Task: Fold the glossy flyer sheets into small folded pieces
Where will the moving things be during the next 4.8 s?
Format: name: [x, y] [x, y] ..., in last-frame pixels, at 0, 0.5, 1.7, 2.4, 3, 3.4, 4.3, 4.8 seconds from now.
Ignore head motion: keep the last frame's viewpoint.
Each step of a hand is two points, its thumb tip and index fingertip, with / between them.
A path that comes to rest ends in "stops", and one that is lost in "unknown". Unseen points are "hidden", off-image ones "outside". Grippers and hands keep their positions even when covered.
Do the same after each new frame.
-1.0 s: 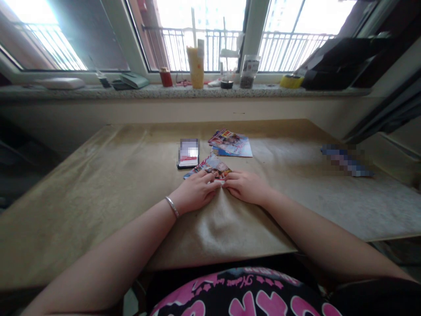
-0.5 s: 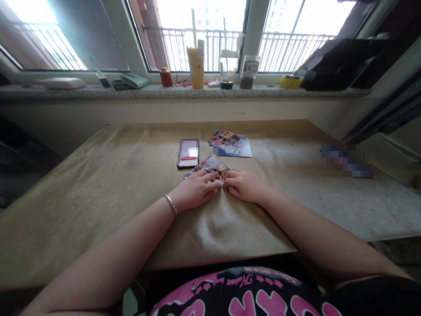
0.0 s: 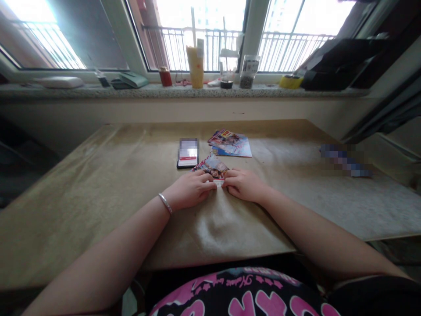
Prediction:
glossy red-and-white flyer sheet with colorful photos: [214, 173] [213, 173] [212, 174] [211, 174] [211, 175] [212, 174] [228, 180] [229, 186]
left hand: [211, 190]/[217, 190] [207, 190]/[210, 194] [192, 190]/[199, 197] [187, 192]/[198, 199] [186, 192]/[195, 199] [198, 189]/[204, 186] [208, 198]/[216, 192] [206, 188]/[213, 182]
right hand: [227, 186]/[223, 190] [228, 186]/[223, 189] [228, 186]/[223, 189] [227, 189]/[219, 189] [241, 180]/[235, 186] [245, 175]/[241, 181] [238, 175]/[231, 165] [239, 173]/[234, 172]

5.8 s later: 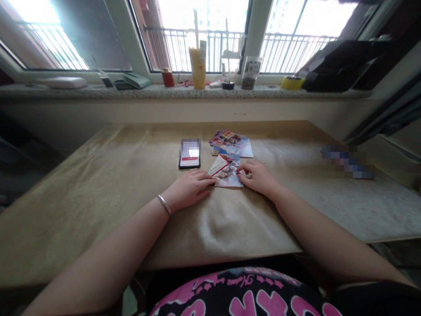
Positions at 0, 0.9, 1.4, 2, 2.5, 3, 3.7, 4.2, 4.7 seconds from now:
glossy red-and-white flyer sheet with colorful photos: [227, 173] [227, 173] [230, 174] [231, 176] [232, 176] [235, 176] [235, 177] [234, 173] [233, 174]
left hand: [210, 192]/[219, 182] [210, 193]/[218, 180] [214, 196]/[221, 183] [215, 199]/[222, 181] [217, 200]/[223, 181] [217, 201]/[226, 185] [217, 200]/[227, 186] [216, 202]/[226, 186] [215, 198]/[225, 189]
right hand: [240, 175]/[237, 174] [236, 185]/[234, 188] [239, 177]/[241, 182] [237, 175]/[241, 178] [236, 174]/[242, 178] [239, 173]/[245, 176] [241, 170]/[243, 169] [226, 183]/[229, 182] [227, 181]/[231, 182]

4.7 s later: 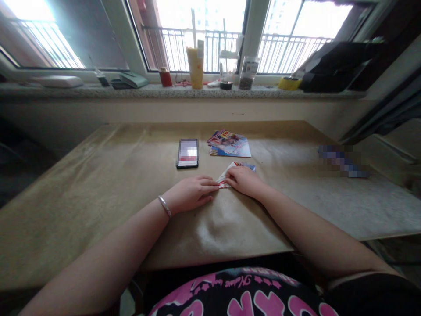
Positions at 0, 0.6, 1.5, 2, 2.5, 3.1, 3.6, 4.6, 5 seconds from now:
left hand: [212, 197]/[222, 188] [212, 196]/[220, 187] [214, 196]/[223, 186] [212, 194]/[220, 187] [211, 191]/[218, 188] [208, 190]/[215, 189] [203, 188]/[209, 188] [207, 189]/[217, 187] [206, 191]/[216, 188]

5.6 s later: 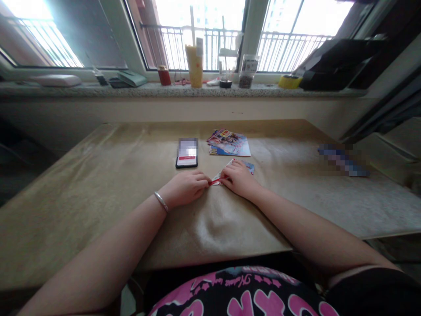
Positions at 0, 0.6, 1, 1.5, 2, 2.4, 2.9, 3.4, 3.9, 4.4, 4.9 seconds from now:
left hand: [204, 187]/[211, 188] [206, 189]/[213, 187] [205, 189]/[214, 187] [205, 189]/[214, 188] [207, 190]/[213, 187] [207, 188]/[214, 188] [205, 188]/[214, 188] [204, 188]/[213, 188] [202, 188]/[209, 190] [201, 188]/[208, 192] [199, 189]/[204, 193]
right hand: [220, 180]/[223, 180] [222, 182]/[216, 185] [220, 185]/[214, 185] [225, 185]/[221, 185] [224, 183]/[219, 184] [230, 181]/[227, 184] [236, 179]/[234, 183] [241, 178]/[237, 181] [248, 178]/[244, 181] [253, 177]/[249, 181] [255, 177]/[251, 182]

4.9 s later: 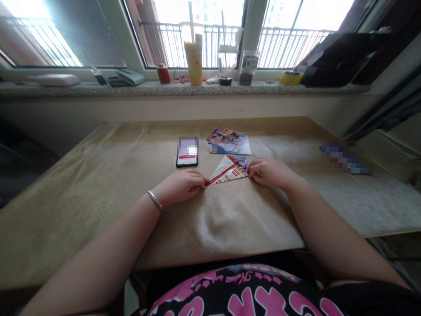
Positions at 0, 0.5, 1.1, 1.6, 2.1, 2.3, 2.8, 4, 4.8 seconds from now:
glossy red-and-white flyer sheet with colorful photos: [229, 169] [224, 172] [222, 176] [221, 177] stops
left hand: [199, 188]/[204, 192] [205, 189]/[210, 191] [208, 192]/[217, 182] [209, 189]/[216, 187] [210, 189]/[216, 187] [211, 191]/[219, 185] [214, 190]/[217, 182] [208, 186]/[215, 164] [201, 183]/[205, 181]
right hand: [256, 175]/[252, 180] [239, 176]/[236, 169] [235, 172]/[230, 168] [237, 168]/[231, 165] [241, 161]/[240, 173] [238, 164]/[236, 172] [236, 176]/[240, 179] [235, 188]/[227, 165] [240, 184]/[231, 179]

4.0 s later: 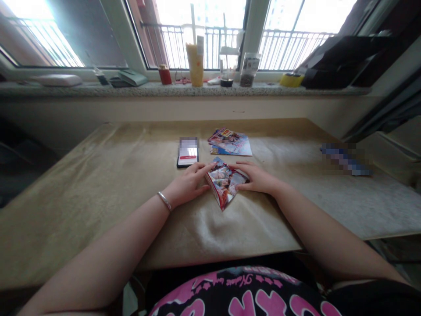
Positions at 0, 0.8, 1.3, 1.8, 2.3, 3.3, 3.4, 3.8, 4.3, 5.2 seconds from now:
glossy red-and-white flyer sheet with colorful photos: [224, 181] [222, 181] [219, 180] [219, 175] [219, 171] stops
left hand: [209, 187]/[216, 165] [202, 184]/[206, 182] [198, 182]/[199, 182] [197, 182]/[193, 185] [200, 178]/[194, 182] [199, 179]/[196, 178] [198, 180]/[196, 178] [192, 179]/[196, 177] [196, 178]/[196, 177] [204, 180]/[211, 182]
right hand: [235, 189]/[228, 166] [241, 186]/[232, 181] [244, 184]/[237, 184] [244, 181]/[241, 184] [237, 173]/[240, 180] [236, 178]/[242, 176] [236, 178]/[242, 177] [245, 178]/[245, 177] [242, 179]/[245, 177] [241, 175]/[237, 176]

